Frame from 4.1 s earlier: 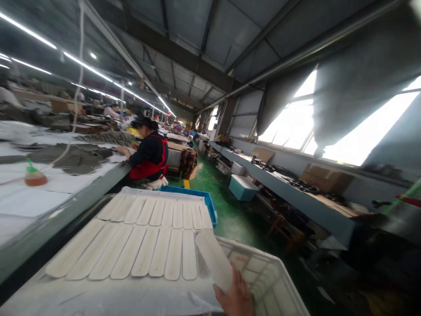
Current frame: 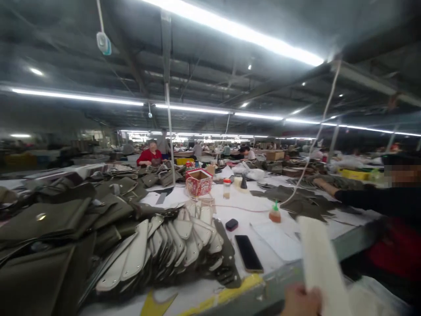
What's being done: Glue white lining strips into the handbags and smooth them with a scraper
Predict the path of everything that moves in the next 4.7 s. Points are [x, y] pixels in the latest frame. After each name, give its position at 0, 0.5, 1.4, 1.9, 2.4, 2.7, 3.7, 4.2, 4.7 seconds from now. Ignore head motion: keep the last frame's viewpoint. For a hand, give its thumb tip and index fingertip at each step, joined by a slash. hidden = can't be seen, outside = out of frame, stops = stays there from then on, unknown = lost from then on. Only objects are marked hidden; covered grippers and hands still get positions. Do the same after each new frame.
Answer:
olive leather handbag: [36, 283] [36, 283] outside outside outside outside outside outside outside

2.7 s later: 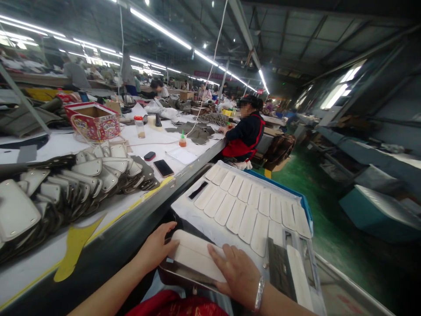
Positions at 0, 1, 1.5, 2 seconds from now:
white lining strip: [196, 255] [188, 260] [204, 264] [205, 262]
olive leather handbag: [192, 279] [173, 270] [179, 277] [176, 280]
left hand: [175, 241]/[175, 225] [202, 269]/[210, 263] [202, 297]/[218, 266] unknown
right hand: [218, 286]/[210, 247] [213, 293]/[206, 258] [246, 267]/[241, 254] [244, 276]/[236, 261]

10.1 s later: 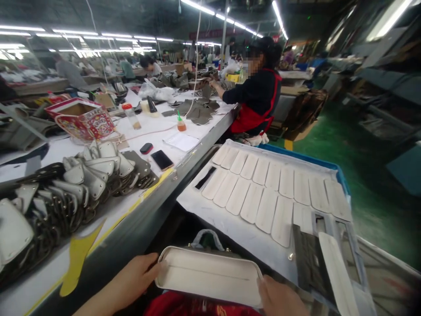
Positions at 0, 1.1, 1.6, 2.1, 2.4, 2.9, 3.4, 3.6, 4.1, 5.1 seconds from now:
white lining strip: [210, 276] [212, 275] [210, 271] [204, 277] [199, 273] [199, 276] [197, 273] [206, 275] [204, 280] [208, 283]
olive leather handbag: [209, 292] [211, 294] [208, 289] [205, 288] [201, 281] [201, 284] [198, 282] [205, 297] [206, 296] [212, 296]
left hand: [164, 258]/[157, 275] [169, 260]/[159, 275] [173, 254]/[160, 270] unknown
right hand: [263, 285]/[259, 292] [265, 286]/[259, 291] [262, 283]/[256, 286] [265, 287]/[267, 305] [263, 284]/[264, 294] [262, 282]/[263, 293] [248, 283]/[261, 286] [251, 285]/[259, 285] [254, 293]/[263, 291] [242, 275]/[239, 262]

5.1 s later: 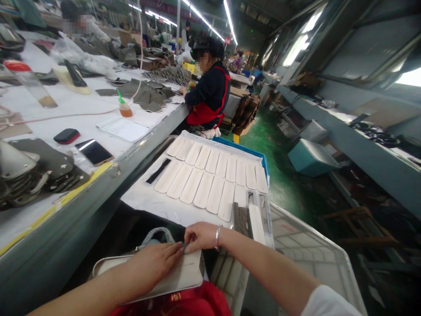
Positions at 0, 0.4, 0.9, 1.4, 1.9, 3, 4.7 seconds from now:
white lining strip: [151, 276] [142, 280] [133, 278] [143, 274] [140, 282] [139, 281] [139, 268]
olive leather handbag: [155, 286] [144, 273] [133, 272] [143, 270] [140, 285] [139, 288] [138, 277]
left hand: [168, 265]/[187, 252] [131, 264]/[156, 257] [114, 266]/[135, 261] [95, 279]/[126, 259] [145, 297]/[159, 272] [168, 283]/[169, 288] [102, 287]/[109, 280]
right hand: [186, 255]/[185, 245] [172, 253]/[165, 248] [134, 255]/[126, 254] [119, 259]/[112, 259] [193, 273]/[189, 262] [190, 277]/[182, 309] unknown

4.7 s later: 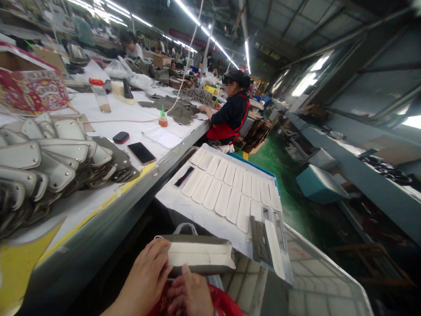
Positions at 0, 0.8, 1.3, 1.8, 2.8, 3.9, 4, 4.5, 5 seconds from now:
white lining strip: [194, 255] [198, 254] hidden hidden hidden [217, 261] [219, 258] [209, 257] [213, 255]
olive leather handbag: [194, 262] [199, 253] hidden hidden hidden [211, 254] [214, 251] [211, 261] [215, 258]
yellow scraper: [20, 274] [20, 274] [147, 280] [271, 286] [237, 251] [237, 264] [237, 268] [250, 272] [241, 248]
left hand: [169, 264]/[171, 261] [137, 270]/[143, 247] unknown

